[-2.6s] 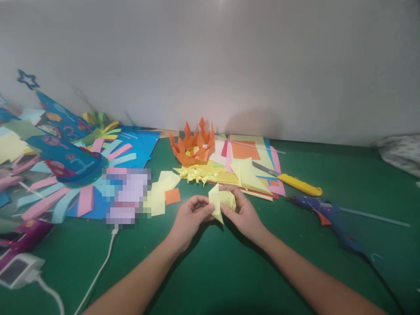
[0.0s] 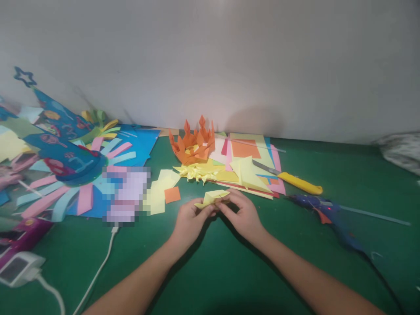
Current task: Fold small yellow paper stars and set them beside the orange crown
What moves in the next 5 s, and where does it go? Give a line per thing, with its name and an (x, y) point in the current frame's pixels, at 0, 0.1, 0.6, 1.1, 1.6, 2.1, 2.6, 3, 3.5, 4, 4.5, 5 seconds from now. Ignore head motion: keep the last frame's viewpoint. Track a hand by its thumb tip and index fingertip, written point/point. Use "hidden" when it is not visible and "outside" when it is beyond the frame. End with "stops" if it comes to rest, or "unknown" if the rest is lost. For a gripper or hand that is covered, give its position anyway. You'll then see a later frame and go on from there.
left hand: (217, 206)/(216, 206) (217, 206)/(216, 206) (216, 206)/(216, 210) (217, 204)/(216, 204) (218, 206)/(216, 207) (216, 207)/(216, 207) (216, 208)/(218, 209) (218, 206)/(217, 207) (215, 203)/(215, 204) (214, 201)/(212, 203) (212, 199)/(207, 195) (207, 194)/(207, 200)
right hand: (218, 202)/(216, 205) (218, 202)/(216, 205) (218, 203)/(220, 205) (217, 203)/(217, 202) (217, 203)/(217, 205) (218, 202)/(218, 204) (219, 203)/(220, 205) (217, 205)/(221, 201) (214, 208)/(218, 194) (218, 202)/(219, 195) (219, 205)/(219, 190) (215, 209)/(216, 192)

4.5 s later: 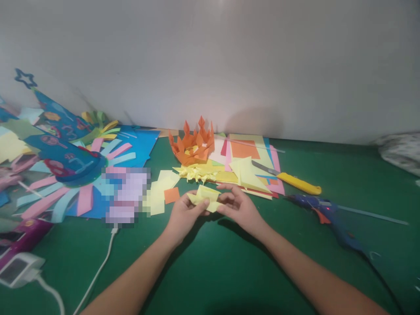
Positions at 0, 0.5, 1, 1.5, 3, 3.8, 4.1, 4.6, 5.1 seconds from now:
pale yellow folded paper: (207, 198) (214, 198) (216, 200) (218, 198) (213, 203) (212, 205) (214, 207) (216, 211) (216, 211)
left hand: (212, 199)/(206, 196) (207, 194)/(207, 200) (208, 196)/(206, 204) (212, 200)/(200, 194) (208, 201)/(206, 197) (207, 201)/(211, 197) (209, 203)/(214, 201) (211, 206)/(217, 203) (213, 208)/(205, 200)
right hand: (218, 206)/(218, 190) (215, 210)/(215, 193) (214, 215)/(215, 196) (214, 212)/(217, 192) (220, 203)/(216, 199) (221, 205)/(214, 203) (218, 202)/(217, 201) (218, 202)/(220, 203) (219, 205)/(219, 204)

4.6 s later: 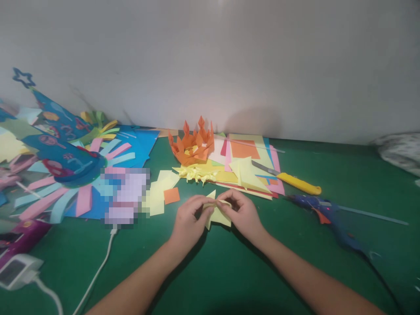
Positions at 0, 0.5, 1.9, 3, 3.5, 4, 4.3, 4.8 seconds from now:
left hand: (211, 206)/(217, 204) (212, 208)/(205, 200) (209, 208)/(203, 202) (210, 206)/(206, 200) (212, 203)/(211, 209) stops
right hand: (218, 202)/(220, 203) (219, 205)/(219, 205) (220, 206)/(216, 204) (223, 206)/(218, 199) (220, 208)/(217, 205) (219, 208)/(215, 208) stops

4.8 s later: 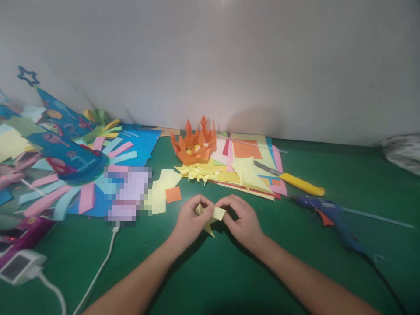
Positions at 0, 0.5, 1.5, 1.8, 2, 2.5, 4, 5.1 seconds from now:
pale yellow folded paper: (213, 216) (214, 217) (214, 219) (214, 219) (216, 218) (216, 215) (218, 207) (211, 198)
left hand: (213, 205)/(211, 211) (215, 204)/(212, 212) (215, 204)/(212, 212) (217, 203)/(215, 211) (216, 202)/(214, 211) (210, 197)/(217, 207) (220, 208)/(208, 197) (212, 199)/(205, 192)
right hand: (223, 209)/(216, 210) (222, 208)/(218, 210) (223, 207)/(217, 213) (221, 208)/(217, 213) (221, 208)/(216, 212) (226, 207)/(216, 207) (220, 203)/(225, 191) (221, 203)/(219, 189)

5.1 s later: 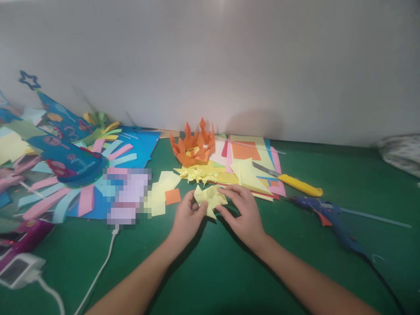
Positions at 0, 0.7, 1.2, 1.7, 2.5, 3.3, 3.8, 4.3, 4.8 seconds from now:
pale yellow folded paper: (211, 199) (208, 198) (207, 199) (207, 197) (206, 200) (205, 200) (215, 205) stops
left hand: (211, 201)/(204, 193) (209, 197)/(204, 194) (209, 197)/(202, 197) (211, 199)/(204, 197) (211, 203)/(204, 195) (208, 199)/(202, 193) (218, 208)/(205, 197) (219, 209)/(207, 198) (218, 209)/(209, 200)
right hand: (220, 204)/(218, 191) (221, 206)/(213, 208) (218, 209)/(211, 213) (217, 209)/(211, 213) (218, 212)/(211, 216) (223, 211)/(219, 202) (218, 211)/(218, 195) (220, 207)/(221, 191) (218, 211)/(218, 191)

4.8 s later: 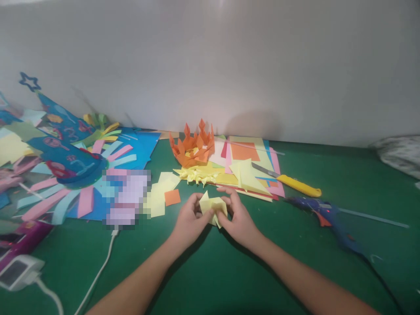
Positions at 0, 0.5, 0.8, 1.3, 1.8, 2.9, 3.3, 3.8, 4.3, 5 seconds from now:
pale yellow folded paper: (214, 207) (214, 209) (206, 202) (210, 205) (210, 210) (210, 210) (212, 203) (213, 206) (212, 209) (212, 210)
left hand: (217, 210)/(208, 201) (214, 210)/(204, 201) (209, 202)/(198, 194) (214, 206)/(202, 196) (214, 207)/(210, 209) (205, 197)/(202, 199) (212, 203)/(204, 191) (213, 203)/(208, 200) stops
right hand: (217, 212)/(217, 192) (220, 215)/(219, 195) (221, 202)/(215, 193) (214, 204)/(215, 210) (213, 207)/(220, 216) (215, 206)/(217, 212) (221, 199)/(222, 206) (219, 201)/(217, 206) (215, 205)/(217, 210) (214, 207)/(218, 210)

